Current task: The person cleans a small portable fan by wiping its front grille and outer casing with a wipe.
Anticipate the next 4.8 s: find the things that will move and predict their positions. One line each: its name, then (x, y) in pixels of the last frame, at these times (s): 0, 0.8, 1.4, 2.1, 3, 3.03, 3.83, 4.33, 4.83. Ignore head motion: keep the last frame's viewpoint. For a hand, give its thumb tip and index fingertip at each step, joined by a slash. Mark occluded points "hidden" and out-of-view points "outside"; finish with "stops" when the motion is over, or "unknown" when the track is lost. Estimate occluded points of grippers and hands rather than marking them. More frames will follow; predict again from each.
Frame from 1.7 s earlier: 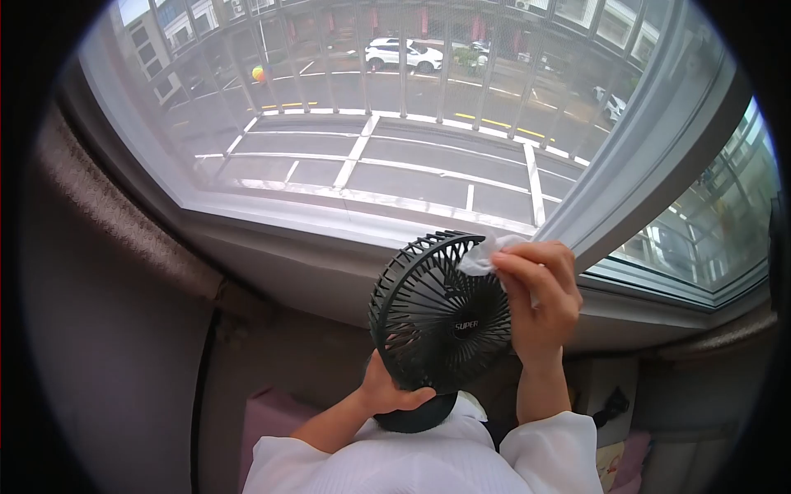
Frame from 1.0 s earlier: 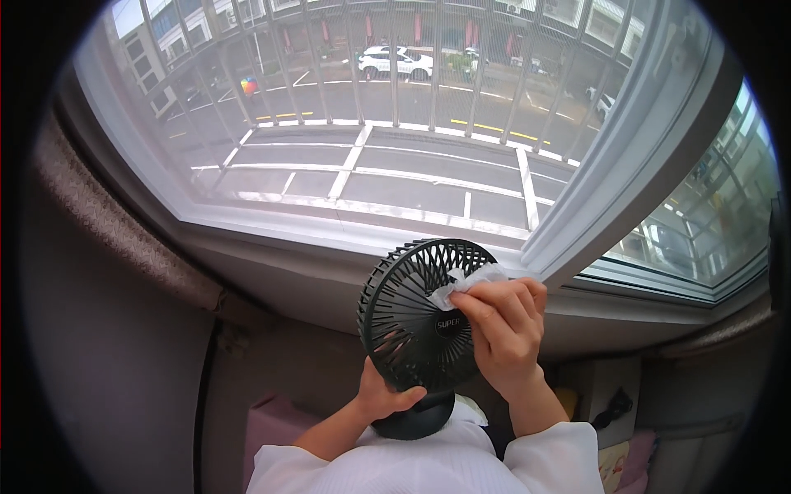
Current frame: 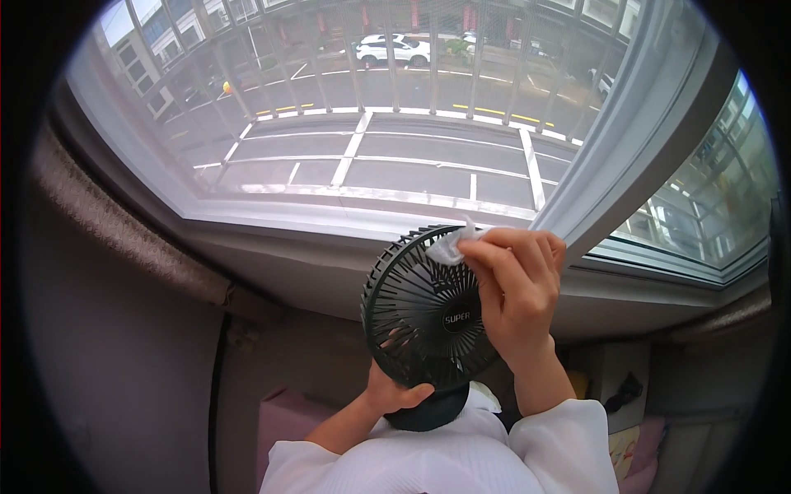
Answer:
small dark green portable fan: (434, 316) (421, 297) (457, 286) (487, 273) (468, 295) (465, 297) (448, 288) (458, 284) (448, 286)
crumpled white wipe: (455, 245) (455, 261) (489, 264) (544, 260) (518, 280) (516, 279) (536, 279) (476, 293) (462, 301)
left hand: (426, 385)/(412, 326) (413, 363)/(396, 302) (444, 356)/(423, 294) (477, 357)/(457, 300) (466, 366)/(429, 305) (464, 367)/(426, 307) (424, 352)/(412, 295) (429, 345)/(422, 289) (422, 343)/(418, 293)
right hand: (472, 257)/(473, 250) (462, 291)/(452, 271) (499, 280)/(495, 269) (543, 273)/(548, 268) (519, 298)/(525, 290) (524, 290)/(530, 282) (535, 291)/(541, 281) (469, 317)/(466, 303) (454, 326)/(447, 315)

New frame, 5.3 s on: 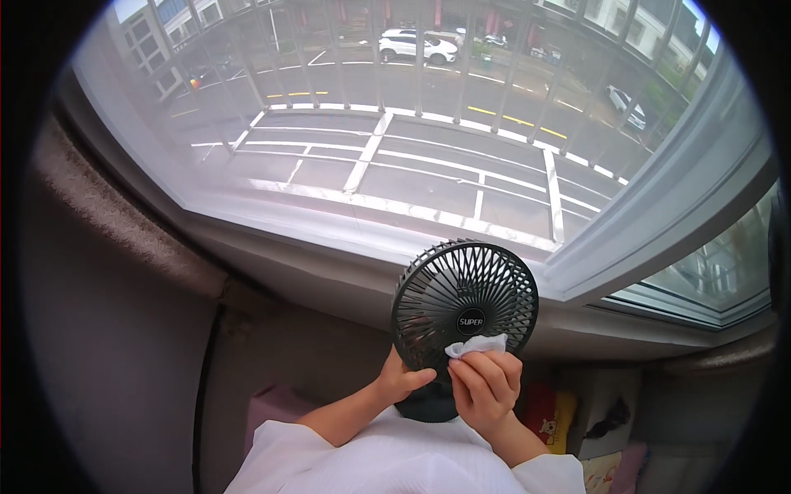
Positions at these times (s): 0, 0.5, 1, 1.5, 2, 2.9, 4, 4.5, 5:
small dark green portable fan: (462, 317) (474, 319) (467, 314) (467, 316) (483, 309) (455, 313) (459, 313) stops
crumpled white wipe: (476, 346) (480, 348) (470, 350) (471, 348) (486, 348) (486, 365) (451, 346) (449, 352) (436, 345)
left hand: (430, 373)/(432, 323) (446, 373)/(446, 328) (442, 367)/(436, 319) (440, 374)/(438, 325) (453, 373)/(446, 318) (427, 376)/(426, 314) (421, 375)/(427, 316) (421, 378)/(427, 319) (424, 384)/(434, 326)
right hand: (451, 371)/(454, 365) (458, 373)/(457, 365) (468, 362)/(469, 358) (469, 361)/(464, 358) (480, 362)/(480, 354) (483, 376)/(481, 368) (453, 361)/(454, 350) (447, 360)/(450, 354) (442, 361)/(445, 352)

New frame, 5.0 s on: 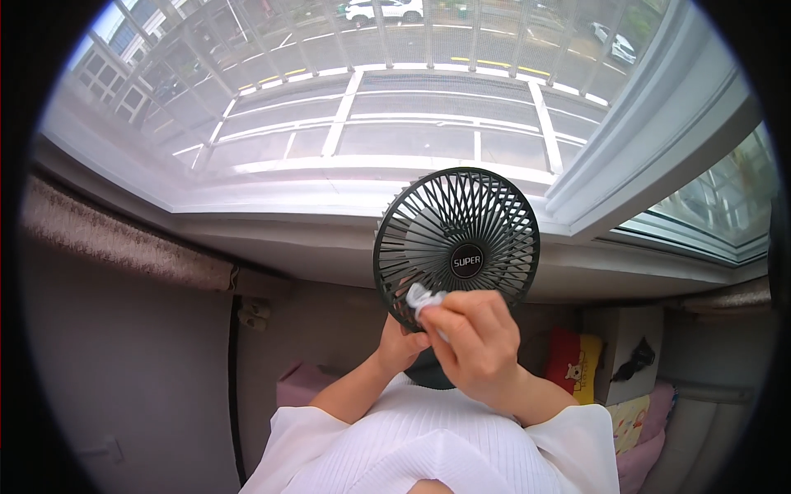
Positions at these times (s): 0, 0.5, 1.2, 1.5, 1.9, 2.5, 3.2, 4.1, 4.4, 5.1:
crumpled white wipe: (424, 299) (421, 314) (455, 294) (440, 311) (442, 310) (457, 299) (410, 294) (392, 308) (420, 297) (420, 328)
left hand: (421, 343)/(429, 278) (420, 338)/(435, 283) (433, 346)/(446, 281) (439, 342)/(442, 280) (439, 347)/(443, 284) (420, 354)/(427, 273) (462, 349)/(450, 292) (454, 341)/(448, 308) (453, 352)/(441, 296) (445, 349)/(448, 306)
right hand: (435, 316)/(433, 306) (443, 328)/(434, 319) (467, 309)/(462, 294) (455, 326)/(446, 315) (455, 324)/(449, 315) (464, 319)/(460, 305) (426, 318)/(420, 304) (399, 341)/(386, 318) (434, 322)/(425, 302) (434, 346)/(430, 334)

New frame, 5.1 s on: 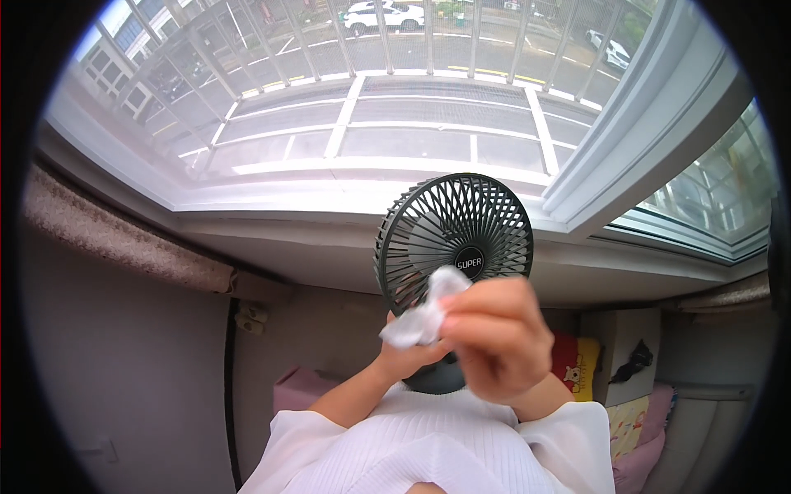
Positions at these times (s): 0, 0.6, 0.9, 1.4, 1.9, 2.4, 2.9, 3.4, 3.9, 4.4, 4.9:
small dark green portable fan: (452, 264) (460, 270) (457, 270) (459, 271) (460, 273) (465, 276) (462, 277) (475, 280) (473, 281) (476, 282) (480, 281)
crumpled white wipe: (426, 311) (446, 220) (455, 221) (448, 218) (478, 246) (455, 222) (472, 271) (473, 276) (470, 271) (450, 278) (425, 272)
left hand: (447, 343)/(449, 302) (460, 348)/(443, 282) (456, 346)/(437, 280) (457, 348)/(441, 283) (454, 352)/(436, 287) (461, 356)/(445, 290) (458, 359)/(433, 290) (473, 360)/(460, 302) (474, 363)/(460, 299) (473, 364)/(459, 298) (471, 357)/(462, 301)
right hand: (439, 331)/(437, 315) (459, 272)/(445, 238) (461, 276)/(449, 245) (457, 272)/(444, 242) (483, 288)/(475, 264) (483, 256)/(466, 228) (482, 301)/(480, 277) (483, 296)/(483, 279) (477, 287)/(479, 278) (460, 291)/(459, 283) (437, 288)/(435, 282)

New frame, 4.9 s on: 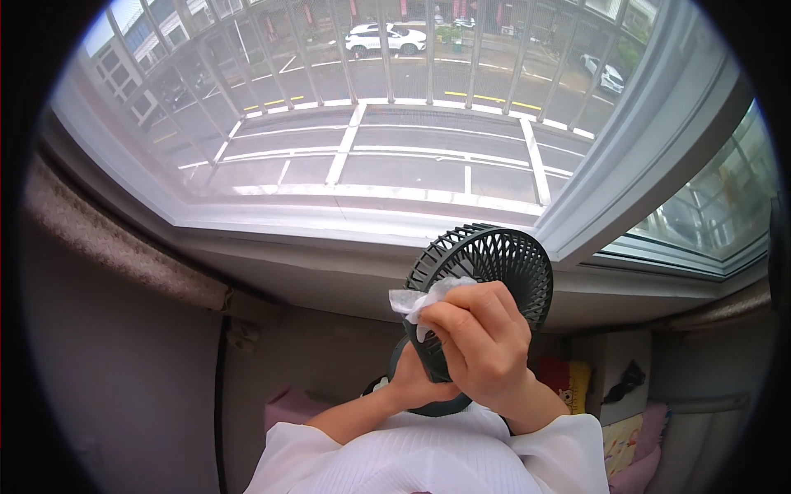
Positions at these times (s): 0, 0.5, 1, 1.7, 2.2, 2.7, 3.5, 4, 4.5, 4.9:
small dark green portable fan: (475, 308) (472, 304) (446, 311) (449, 309) (448, 308) (449, 306) (445, 303) (439, 300) (443, 305) (446, 307)
crumpled white wipe: (426, 300) (425, 301) (480, 232) (484, 280) (489, 274) (490, 269) (500, 287) (506, 275) (497, 294) (494, 301)
left hand: (466, 380)/(457, 327) (472, 372)/(462, 329) (451, 386)/(433, 328) (442, 378)/(429, 326) (442, 377)/(428, 322) (442, 376)/(428, 320) (435, 374)/(420, 315) (427, 372)/(410, 304) (429, 376)/(410, 307) (431, 379)/(414, 309)
right hand: (437, 315)/(435, 310) (428, 325)/(422, 314) (488, 266)/(484, 246) (489, 299)/(488, 288) (494, 288)/(497, 280) (498, 284)/(500, 275) (507, 308)/(505, 295) (516, 302)/(509, 282) (497, 320)/(499, 301) (495, 326)/(495, 307)

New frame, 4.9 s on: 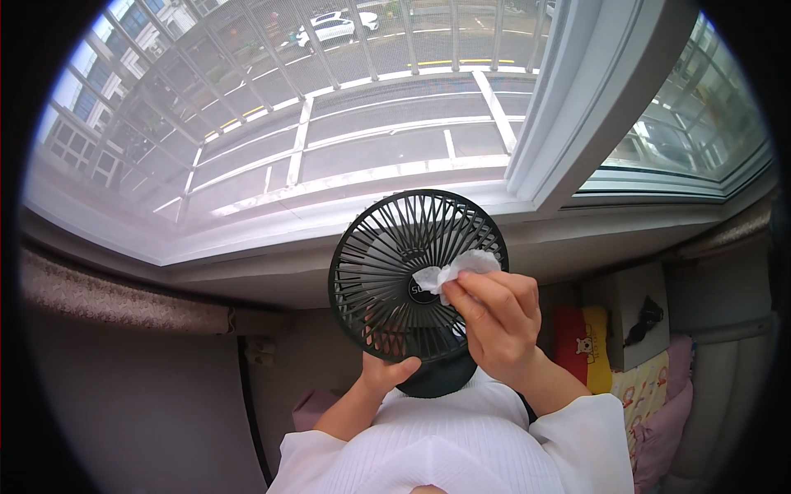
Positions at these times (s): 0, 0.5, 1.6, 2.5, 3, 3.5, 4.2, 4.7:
small dark green portable fan: (418, 284) (415, 282) (421, 287) (418, 286) (421, 285) (427, 281) (428, 284) (434, 286)
crumpled white wipe: (455, 272) (486, 254) (476, 221) (452, 235) (451, 257) (461, 241) (528, 242) (490, 270)
left hand: (414, 362)/(387, 292) (413, 362)/(392, 293) (419, 364)/(392, 294) (418, 364)/(392, 296) (419, 359)/(406, 296) stops
right hand: (463, 298)/(455, 279) (503, 272)/(490, 252) (483, 250)/(477, 223) (464, 267)/(454, 238) (459, 282)/(451, 258) (468, 271)/(459, 245) (523, 252)/(527, 234) (478, 299)/(486, 288)

